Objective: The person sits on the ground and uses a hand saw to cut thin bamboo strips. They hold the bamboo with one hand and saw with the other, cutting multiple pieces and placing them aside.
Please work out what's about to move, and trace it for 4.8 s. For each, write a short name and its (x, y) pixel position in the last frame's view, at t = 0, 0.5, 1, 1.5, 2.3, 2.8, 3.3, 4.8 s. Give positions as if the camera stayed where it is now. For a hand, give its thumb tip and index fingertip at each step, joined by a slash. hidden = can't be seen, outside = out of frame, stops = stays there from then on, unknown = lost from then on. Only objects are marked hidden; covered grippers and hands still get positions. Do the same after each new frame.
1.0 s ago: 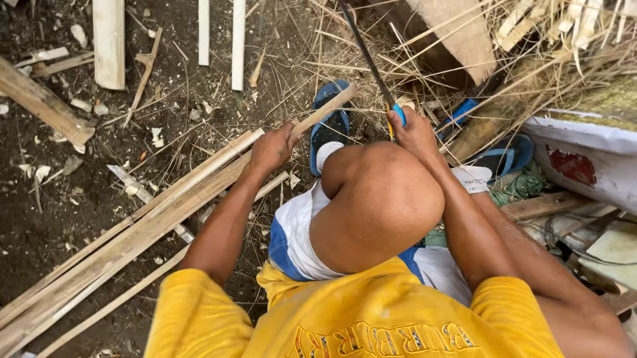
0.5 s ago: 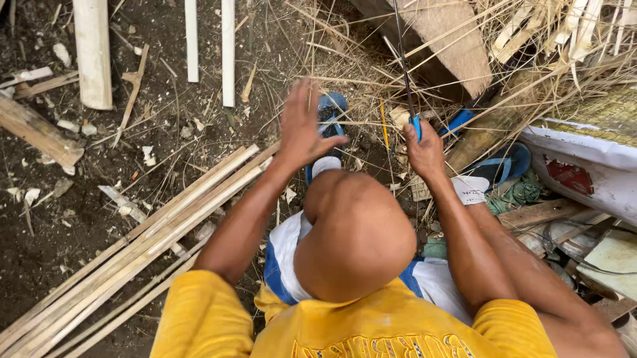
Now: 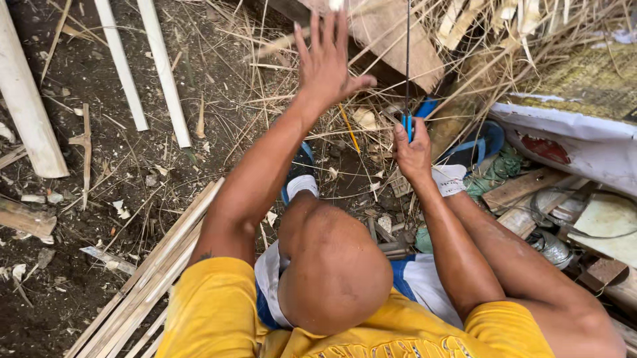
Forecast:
long blade with blue handle: (408, 70) (420, 74) (414, 94) (402, 87) (413, 110) (502, 106) (413, 79) (413, 81)
bunch of bamboo shavings: (323, 40) (344, 36) (340, 68) (293, 69) (307, 121) (364, 46) outside hidden
left hand: (378, 82)/(340, 7) (328, 61)/(329, 52) (324, 84)/(322, 78) (303, 67)/(245, 19) (317, 119)/(323, 117) unknown
right hand: (397, 124)/(402, 127) (406, 141)/(411, 141) (403, 141)/(405, 135) (408, 161)/(408, 167) (406, 172)/(400, 174) (459, 177)/(450, 169) (428, 156)/(427, 147) (411, 139)/(429, 119)

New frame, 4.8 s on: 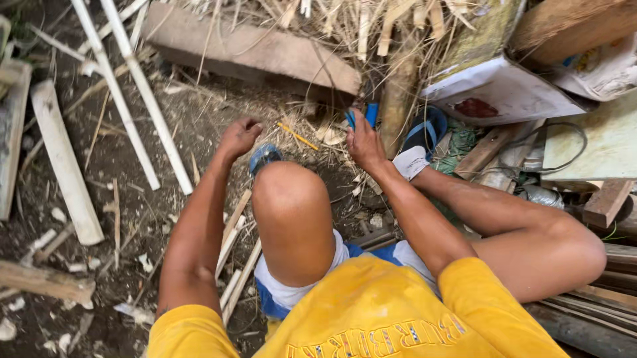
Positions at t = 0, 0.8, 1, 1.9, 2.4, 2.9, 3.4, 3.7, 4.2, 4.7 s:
long blade with blue handle: (331, 82) (224, 129) (227, 120) (336, 83) (356, 85) (272, 107) (281, 96) (288, 84) (279, 109) (311, 76)
long pale bamboo strip: (146, 93) (146, 93) (146, 93) (205, 128) (288, 111) (289, 115) (283, 123) (277, 128) (268, 141) (260, 150)
left hand: (261, 124)/(259, 120) (223, 184)/(203, 180) (214, 186)/(183, 181) (219, 184)/(227, 197) (269, 173)/(269, 179) (273, 172)/(281, 179) (269, 191)/(275, 204) (261, 205)/(263, 216) (255, 216)/(242, 212) (244, 231)/(225, 223)
right hand: (351, 125)/(357, 105) (270, 157)/(273, 143) (274, 151)/(278, 139) (327, 147)/(333, 143) (345, 133)/(355, 121) (323, 142)/(335, 131) (318, 123)/(336, 115) (324, 106)/(342, 99) (322, 143)/(329, 131) (336, 123)/(348, 111)

